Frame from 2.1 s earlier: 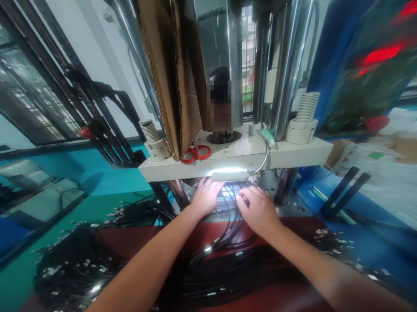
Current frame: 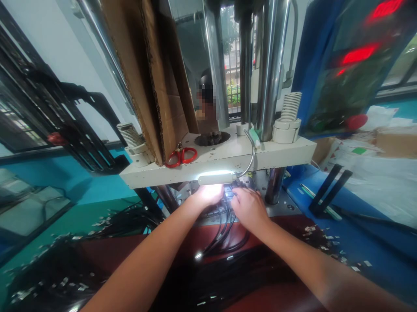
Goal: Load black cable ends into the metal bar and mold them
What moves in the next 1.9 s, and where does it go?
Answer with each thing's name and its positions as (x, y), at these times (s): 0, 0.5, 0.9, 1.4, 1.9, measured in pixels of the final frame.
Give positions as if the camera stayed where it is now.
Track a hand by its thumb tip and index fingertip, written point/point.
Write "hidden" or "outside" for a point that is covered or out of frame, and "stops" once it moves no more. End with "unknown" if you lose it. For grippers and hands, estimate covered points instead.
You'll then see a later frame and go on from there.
right hand: (238, 197)/(232, 195) (241, 191)/(237, 191) (241, 194)/(237, 191) (246, 188)/(241, 183) (239, 186)/(231, 183)

